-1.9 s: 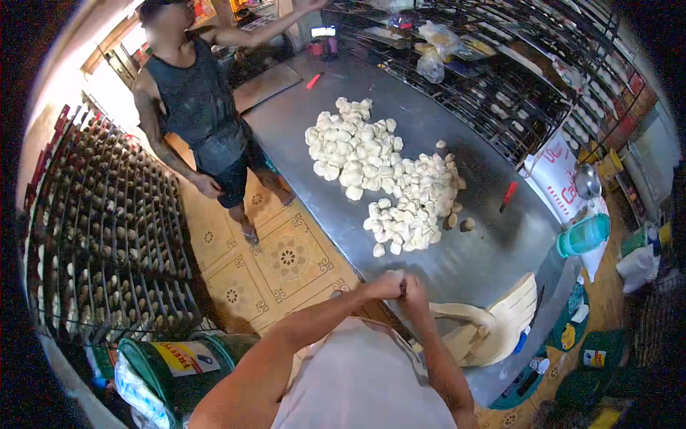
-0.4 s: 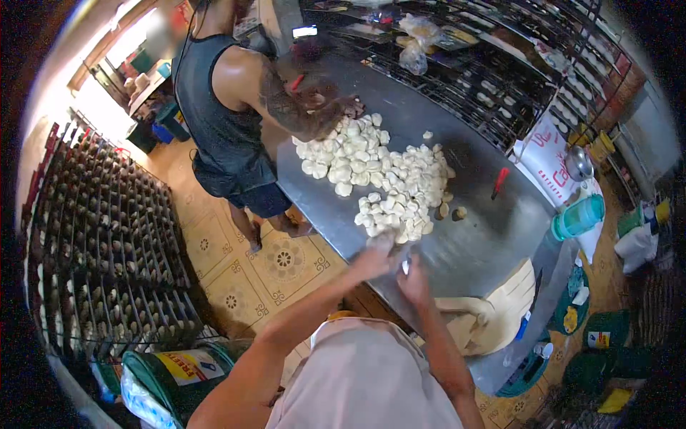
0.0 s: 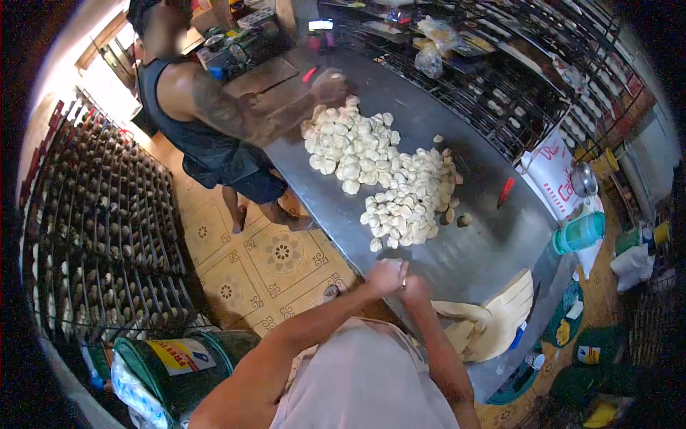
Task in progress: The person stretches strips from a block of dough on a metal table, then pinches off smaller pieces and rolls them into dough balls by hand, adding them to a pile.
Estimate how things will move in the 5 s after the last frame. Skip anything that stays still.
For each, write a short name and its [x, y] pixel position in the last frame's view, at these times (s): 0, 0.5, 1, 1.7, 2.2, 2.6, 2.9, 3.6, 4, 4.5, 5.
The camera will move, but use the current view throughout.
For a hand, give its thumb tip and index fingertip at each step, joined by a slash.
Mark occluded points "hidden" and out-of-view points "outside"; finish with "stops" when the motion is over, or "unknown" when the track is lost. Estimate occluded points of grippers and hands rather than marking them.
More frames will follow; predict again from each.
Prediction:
long dough strip: [459, 310] [458, 315] [456, 307] [461, 309] [461, 318] [460, 315] [456, 323] [459, 325] [460, 321] stops
left hand: [408, 265]/[399, 270] [408, 283]/[409, 273] [413, 237]/[406, 236] [426, 253]/[417, 254] [425, 289]/[421, 286] [428, 236]/[420, 231] [426, 289]/[423, 283] [435, 260]/[430, 250] [436, 282]/[429, 282] [426, 280]/[427, 274] [431, 266]/[421, 269]
right hand: [396, 284]/[402, 280] [402, 291]/[405, 282] [395, 281]/[398, 276] [417, 283]/[417, 279] [421, 293]/[424, 286] [410, 289]/[412, 281] [417, 292]/[418, 283] [430, 274]/[437, 265] [424, 296]/[432, 285] [422, 284]/[423, 276] [416, 293]/[418, 282]

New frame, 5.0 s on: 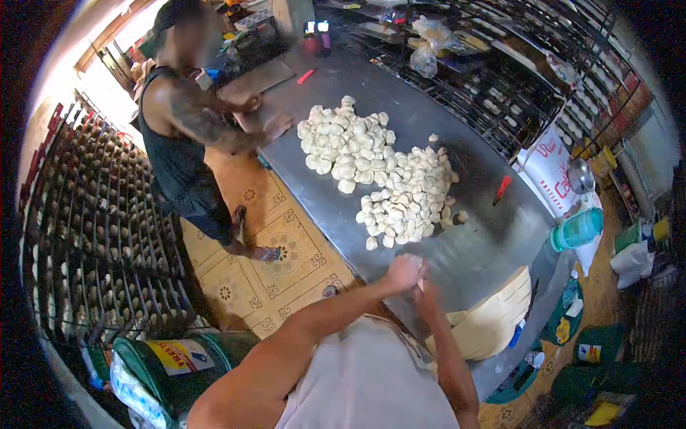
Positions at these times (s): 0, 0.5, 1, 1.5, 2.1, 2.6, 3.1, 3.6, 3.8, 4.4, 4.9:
long dough strip: [453, 317] [448, 310] [451, 311] [444, 309] [442, 306] [408, 290] [438, 300] [434, 273] [426, 300] [415, 285] [416, 284]
left hand: [427, 263]/[417, 267] [416, 283]/[409, 282] [435, 241]/[428, 231] [426, 272]/[416, 275] [421, 280]/[415, 279] [424, 245]/[415, 240] [421, 277]/[408, 280] [435, 242]/[430, 231] [413, 286]/[413, 281] [425, 262]/[415, 270] [410, 286]/[411, 282]
right hand: [413, 291]/[415, 280] [411, 287]/[416, 276] [421, 278]/[429, 271] [407, 291]/[414, 278] [411, 284]/[422, 272] [404, 295]/[408, 286] [416, 284]/[421, 279] [418, 274]/[422, 270] [405, 284]/[412, 275] [408, 289]/[412, 283] [404, 293]/[413, 277]

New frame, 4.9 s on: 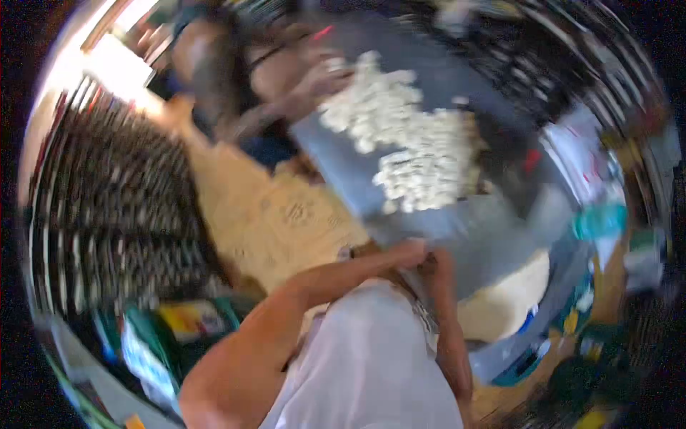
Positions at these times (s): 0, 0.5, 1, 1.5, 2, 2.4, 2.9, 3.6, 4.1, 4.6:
long dough strip: [433, 255] [434, 254] [438, 251] [442, 248] [438, 265] [424, 257] [405, 270] [444, 264] hidden hidden
left hand: [427, 256]/[428, 252] [441, 221]/[432, 226] [434, 259]/[427, 261] [448, 200]/[439, 195] [445, 264]/[436, 268] [450, 215]/[446, 208] [413, 263]/[406, 267] [426, 243]/[428, 231] [472, 306]/[464, 304] [544, 267]/[549, 256]
right hand: [420, 264]/[430, 247] [424, 257]/[431, 246] [414, 270]/[426, 250] [438, 250]/[451, 237] [430, 282]/[437, 270] [418, 254]/[427, 247] [399, 272]/[410, 262] [434, 261]/[430, 265] [526, 311]/[530, 305] [540, 281]/[544, 274]

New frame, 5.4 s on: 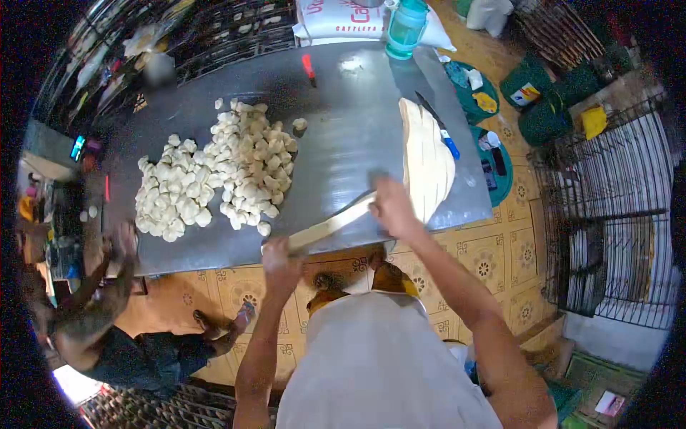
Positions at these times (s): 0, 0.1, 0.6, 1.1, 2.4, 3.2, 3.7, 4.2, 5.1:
long dough strip: [343, 219] [350, 213] [366, 217] [396, 195] [403, 188] [398, 189] [399, 189] [398, 188] [399, 183]
left hand: [304, 254]/[289, 239] [317, 248]/[299, 233] [324, 221]/[319, 217] [346, 226]/[331, 207] [331, 229]/[336, 244] [329, 230]/[326, 241] [297, 202]/[295, 209] [330, 220]/[329, 230] [331, 214]/[331, 225]
right hand: [372, 209]/[377, 200] [396, 209]/[406, 200] [418, 203]/[412, 192] [354, 227]/[348, 205] [334, 247]/[342, 244] [337, 242]/[327, 229] [332, 247]/[329, 237] [333, 239]/[327, 227] [337, 234]/[334, 222]

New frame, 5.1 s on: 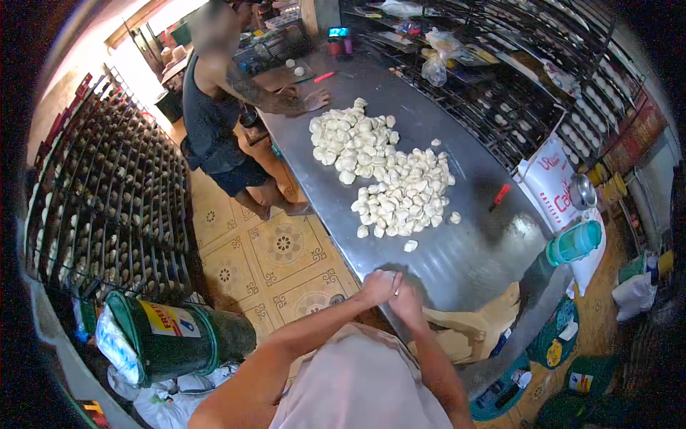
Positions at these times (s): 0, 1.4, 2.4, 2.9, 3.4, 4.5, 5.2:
long dough strip: [450, 319] [458, 318] [460, 320] [461, 319] [463, 317] [465, 323] [467, 330]
left hand: [402, 277]/[393, 282] [412, 293]/[408, 288] [416, 284]/[407, 285] [425, 289]/[424, 285] [426, 265]/[416, 267] [429, 295]/[429, 286] [438, 263]/[433, 251]
right hand: [389, 289]/[396, 283] [401, 294]/[409, 280] [406, 298]/[414, 288] [418, 287]/[425, 277] [410, 296]/[413, 293] [423, 292]/[430, 287] [425, 292]/[429, 286]

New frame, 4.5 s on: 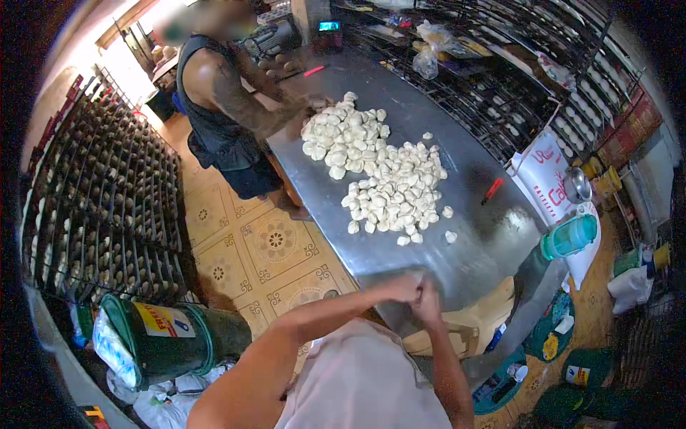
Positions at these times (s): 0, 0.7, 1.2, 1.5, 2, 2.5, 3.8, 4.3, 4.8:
long dough strip: [459, 320] [461, 326] [459, 322] [459, 333] [455, 338] [451, 335] [444, 324] [422, 297] [426, 287]
left hand: [421, 292]/[421, 282] [430, 259]/[425, 246] [433, 279]/[423, 282] [431, 259]/[428, 247] [430, 288]/[420, 292] [426, 299]/[423, 294] [423, 268]/[416, 270] [423, 288]/[414, 293] [423, 247]/[415, 245]
right hand: [416, 289]/[422, 283] [417, 289]/[422, 282] [419, 296]/[424, 288] [420, 286]/[422, 282] [419, 302]/[422, 302] [415, 300]/[421, 293] [408, 304]/[415, 295] [412, 295]/[420, 284] [414, 291]/[421, 278]

